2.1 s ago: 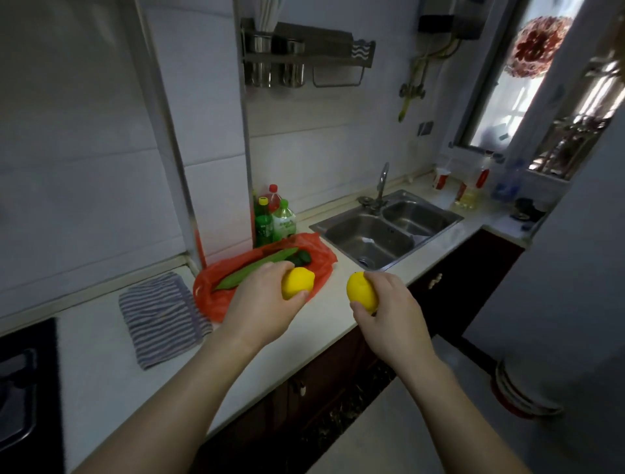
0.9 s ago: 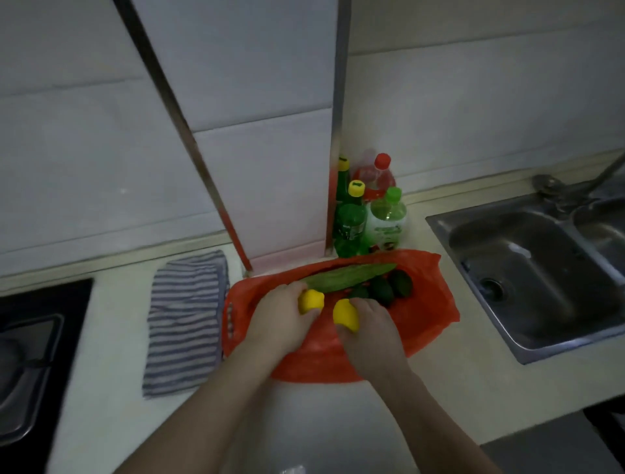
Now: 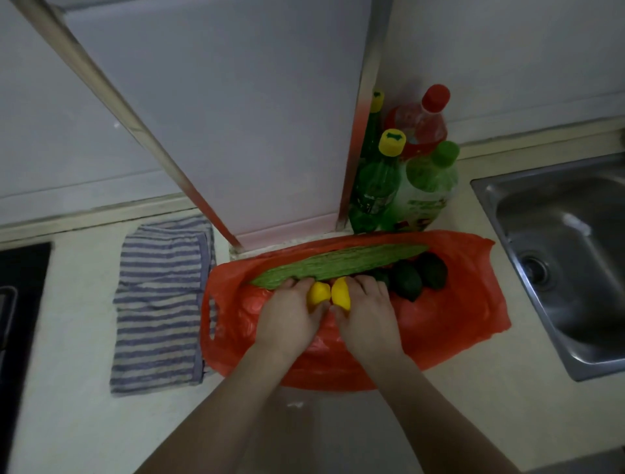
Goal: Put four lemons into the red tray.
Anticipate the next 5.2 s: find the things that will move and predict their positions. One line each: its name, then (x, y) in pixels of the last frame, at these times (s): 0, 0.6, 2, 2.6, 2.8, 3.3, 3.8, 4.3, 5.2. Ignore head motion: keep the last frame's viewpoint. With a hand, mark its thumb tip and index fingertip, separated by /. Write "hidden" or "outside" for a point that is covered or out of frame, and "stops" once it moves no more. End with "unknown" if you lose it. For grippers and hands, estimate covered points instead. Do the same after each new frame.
yellow lemon: (318, 294) (316, 300) (306, 313) (306, 313) (306, 313) (306, 313) hidden hidden hidden
yellow lemon: (341, 293) (341, 299) (339, 314) (339, 314) (339, 314) (339, 314) hidden hidden hidden
left hand: (329, 301)/(315, 279) (316, 316)/(312, 285) unknown
right hand: (333, 310)/(348, 283) (344, 323)/(350, 284) unknown

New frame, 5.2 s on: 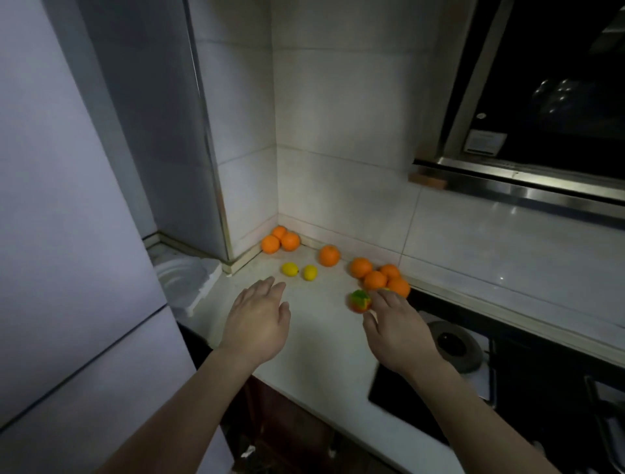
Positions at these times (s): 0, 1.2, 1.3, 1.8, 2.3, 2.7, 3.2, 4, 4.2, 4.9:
yellow lemon: (290, 269) (290, 269) (292, 269) (294, 274) (293, 270) (299, 279) (311, 313) (545, 430) outside outside
yellow lemon: (310, 273) (310, 273) (310, 272) (308, 277) (312, 272) (324, 280) (353, 331) outside outside hidden
left hand: (286, 302)/(280, 283) (290, 264)/(286, 251) (291, 267)/(289, 253) (296, 270)/(294, 260) (295, 268)/(293, 255) (298, 281)/(300, 263) (308, 320)/(314, 292) (556, 459)/(577, 410) outside outside
right hand: (367, 314)/(369, 303) (311, 261)/(315, 253) (307, 265)/(312, 255) (304, 273)/(306, 258) (306, 271)/(311, 252) (315, 282)/(323, 259) (336, 342)/(354, 304) outside outside unknown

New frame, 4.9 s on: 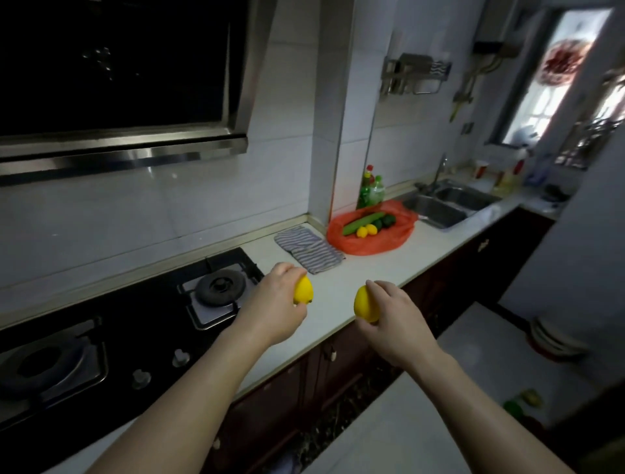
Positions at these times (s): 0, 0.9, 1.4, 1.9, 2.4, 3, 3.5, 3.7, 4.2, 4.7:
yellow lemon: (303, 289) (401, 228) (427, 215) (385, 208) (363, 211) (356, 226) (350, 236) (349, 238) (348, 237) hidden
yellow lemon: (365, 303) (447, 239) (468, 219) (419, 209) (387, 208) (370, 221) (357, 229) (354, 232) stops
left hand: (304, 299)/(304, 265) (401, 234)/(406, 216) (427, 219)/(428, 204) (386, 212)/(387, 202) (364, 213)/(363, 207) (357, 226)/(356, 222) (349, 235)/(348, 229) (348, 237)/(346, 232) (346, 237)/(346, 230) (354, 233)/(351, 226)
right hand: (357, 316)/(368, 276) (438, 245)/(451, 222) (461, 225)/(468, 205) (415, 214)/(415, 198) (385, 212)/(384, 201) (370, 223)/(365, 219) (358, 232)/(350, 224) (356, 237)/(348, 228) (356, 243)/(349, 233) (361, 235)/(355, 226)

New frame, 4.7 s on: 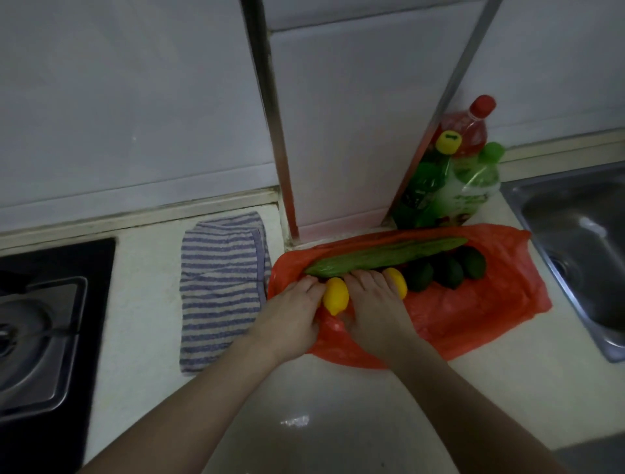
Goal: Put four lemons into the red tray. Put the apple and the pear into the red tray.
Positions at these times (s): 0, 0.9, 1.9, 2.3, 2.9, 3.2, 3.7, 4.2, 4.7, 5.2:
left hand: (314, 317)/(328, 286) (387, 344)/(390, 273) unknown
right hand: (341, 318)/(346, 280) (525, 414)/(564, 332) unknown

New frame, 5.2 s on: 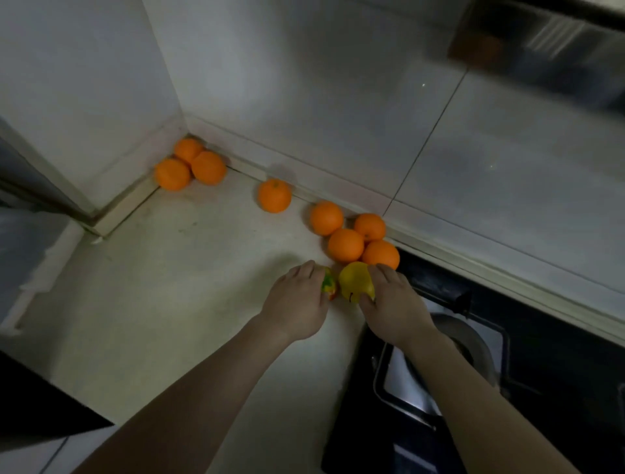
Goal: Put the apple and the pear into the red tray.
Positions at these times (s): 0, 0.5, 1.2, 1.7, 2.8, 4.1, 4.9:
red-green apple: (328, 285) (328, 286) (331, 299) outside hidden hidden hidden
yellow-green pear: (356, 281) (354, 281) (372, 309) outside hidden hidden hidden
left hand: (328, 290)/(326, 265) (330, 295)/(331, 269) (336, 323)/(334, 285) outside unknown
right hand: (358, 291)/(371, 262) (347, 290)/(359, 261) (372, 339)/(383, 294) outside unknown

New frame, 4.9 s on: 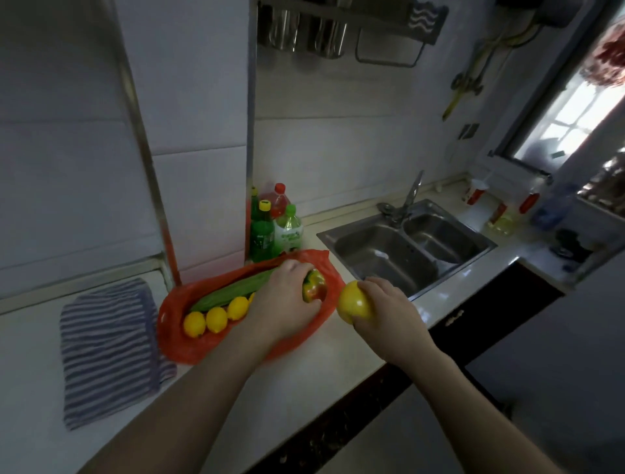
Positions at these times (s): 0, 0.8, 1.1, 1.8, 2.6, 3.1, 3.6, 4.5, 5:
red-green apple: (313, 286) (286, 267) (291, 284) (304, 297) (306, 300) (306, 297) (307, 300) (307, 300) hidden
yellow-green pear: (355, 303) (311, 274) (311, 286) (321, 293) (322, 293) (323, 288) stops
left hand: (321, 297)/(313, 261) (299, 273)/(281, 252) (305, 287)/(286, 271) (315, 298)/(298, 283) (316, 300)/(299, 286) (311, 294)/(293, 279) (304, 274)/(293, 259) (353, 248)/(342, 230) (414, 332)/(391, 298)
right hand: (353, 319)/(355, 281) (317, 274)/(313, 253) (320, 285)/(311, 266) (331, 290)/(318, 276) (334, 287)/(320, 277) (329, 284)/(320, 270) (329, 266)/(325, 253) (424, 259)/(420, 240) (522, 344)/(510, 311)

